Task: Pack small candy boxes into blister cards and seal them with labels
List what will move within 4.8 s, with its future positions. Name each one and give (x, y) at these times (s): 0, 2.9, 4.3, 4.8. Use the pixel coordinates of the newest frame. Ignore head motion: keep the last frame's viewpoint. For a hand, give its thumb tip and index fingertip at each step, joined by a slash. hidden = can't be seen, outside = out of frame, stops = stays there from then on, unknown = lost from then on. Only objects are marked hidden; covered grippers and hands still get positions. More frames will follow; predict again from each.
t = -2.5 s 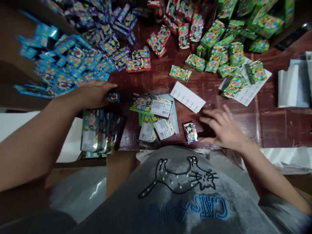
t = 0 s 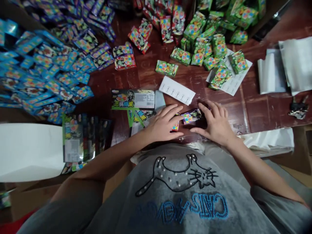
purple candy box: (190, 117) (213, 114) (217, 112) (217, 112)
purple candy box: hidden (239, 103) hidden (245, 107)
blue candy box: hidden (172, 79) (205, 111) (205, 111)
blue candy box: hidden hidden (77, 61) (130, 45)
left hand: (181, 131)/(183, 118) (168, 88)/(176, 84) (94, 68)/(70, 48) (137, 56)/(130, 27)
right hand: (193, 131)/(201, 104) (211, 124)/(219, 100) unknown

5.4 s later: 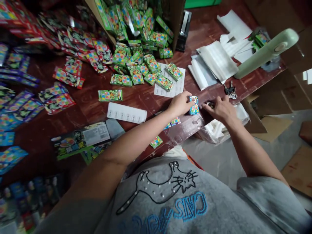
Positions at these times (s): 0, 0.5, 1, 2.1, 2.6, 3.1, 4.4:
purple candy box: (209, 105) (204, 109) hidden (199, 110) (199, 110) hidden hidden
blue candy box: (194, 105) (195, 112) (189, 112) (189, 112) (189, 112) (189, 112) (183, 106)
red candy box: hidden hidden hidden (165, 96) (176, 103) (221, 106) (213, 106)
green candy box: hidden hidden (140, 76) (211, 108) (211, 106) (222, 105) (234, 105)
left hand: (192, 104)/(192, 98) (193, 118)/(194, 102) (86, 84)/(84, 76) (154, 73)/(170, 95) (182, 102)/(178, 97) (207, 106)/(219, 103) (209, 113)/(212, 105)
right hand: (201, 105)/(211, 101) (203, 119)/(202, 100) (143, 91)/(133, 76) (209, 116)/(205, 99) (209, 115)/(207, 97) (214, 115)/(215, 97) (240, 113)/(234, 97)

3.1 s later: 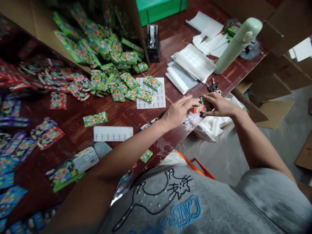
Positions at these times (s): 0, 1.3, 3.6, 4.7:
blue candy box: (189, 118) (171, 113) hidden hidden
green candy box: (207, 103) (216, 103) (194, 106) (194, 106)
red candy box: hidden hidden (103, 105) (166, 119)
green candy box: hidden hidden (170, 120) (177, 118)
left hand: (188, 110)/(198, 105) (195, 115)/(197, 106) (112, 116)/(96, 95) (166, 122)/(167, 114)
right hand: (202, 116)/(199, 97) (222, 110)/(215, 94) (172, 126)/(166, 111) (174, 125)/(166, 108)

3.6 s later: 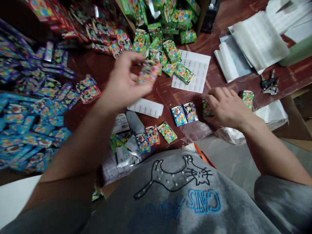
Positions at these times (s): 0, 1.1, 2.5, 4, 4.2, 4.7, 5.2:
blue candy box: (143, 143) hidden (138, 149) (138, 146) (138, 146) (138, 146) (135, 144)
red candy box: (149, 72) (205, 105) (199, 102) stops
green candy box: (208, 108) (215, 107) (211, 112) stops
purple candy box: hidden hidden hidden hidden hidden (61, 88) (132, 132)
white label strip: (147, 108) (147, 108) (147, 108) (147, 108) (127, 107) (117, 114) (117, 114)
left hand: (154, 87)/(142, 58) (202, 109)/(207, 100) (132, 171)/(124, 150) (110, 137)/(95, 115) (108, 128)/(94, 108) (67, 113)/(71, 113) (141, 151)/(131, 130)
right hand: (205, 115)/(204, 97) (207, 114)/(204, 94) (143, 157)/(131, 138) (162, 135)/(147, 112) (126, 127)/(108, 108) (43, 85)/(63, 87) (132, 137)/(135, 131)

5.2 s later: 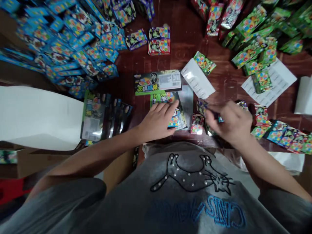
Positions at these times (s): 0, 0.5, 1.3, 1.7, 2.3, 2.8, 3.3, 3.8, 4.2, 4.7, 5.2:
blue candy box: (177, 119) (171, 122) (175, 115) (170, 132) (171, 131) (172, 132) (172, 132) hidden hidden hidden hidden
red candy box: (197, 124) (197, 124) (197, 124) (197, 124) (197, 124) (197, 124) (197, 124) (197, 124) (199, 126) (189, 131) (189, 128)
green candy box: (211, 128) (211, 128) (211, 128) (211, 128) (211, 128) (211, 128) (211, 128) (211, 128) (205, 130) (197, 132) (198, 129)
purple candy box: (203, 108) (183, 125) (186, 118) (182, 134) (181, 133) (184, 129) (188, 133) (187, 137) hidden hidden hidden
green and black blister card: (157, 123) (157, 123) (157, 130) (155, 135) (153, 133) (160, 136) (160, 136) (171, 133) (171, 129) stops
green and black blister card: (157, 82) (163, 80) (176, 99) stops
left hand: (176, 128)/(181, 104) (164, 97)/(167, 65) (162, 144)/(150, 122) (157, 146)/(148, 125) (156, 145)/(146, 124) (163, 149)/(154, 126) (162, 149)/(154, 126) (169, 143)/(166, 123) (169, 141)/(169, 119) (169, 140)/(168, 118) (169, 139)/(168, 116)
right hand: (203, 114)/(203, 109) (181, 142)/(187, 102) (175, 126)/(176, 104) (176, 142)/(168, 126) (175, 140)/(170, 124) (185, 144)/(176, 116) (192, 143)/(179, 127) (191, 149)/(187, 116) (198, 137)/(194, 117) (190, 141)/(182, 121) (188, 142)/(182, 119)

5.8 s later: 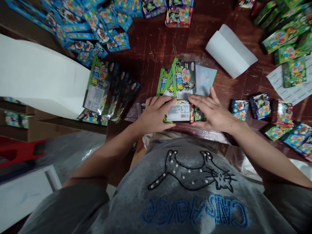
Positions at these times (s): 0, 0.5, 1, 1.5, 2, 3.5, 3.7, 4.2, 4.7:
green and black blister card: (177, 112) (179, 110) (195, 97) (192, 100) (190, 97) (192, 90) stops
white label strip: (231, 51) (231, 51) (231, 51) (231, 51) (231, 51) (217, 70) (223, 60) (223, 56) (222, 51)
left hand: (171, 124)/(176, 100) (173, 123)/(178, 97) (193, 99)/(181, 67) (188, 81)/(187, 81) (188, 78)/(188, 78) (208, 60)/(211, 51) (217, 47)/(212, 49) (216, 40)/(215, 28) (220, 31)/(213, 39)
right hand: (192, 126)/(188, 98) (205, 120)/(198, 97) unknown

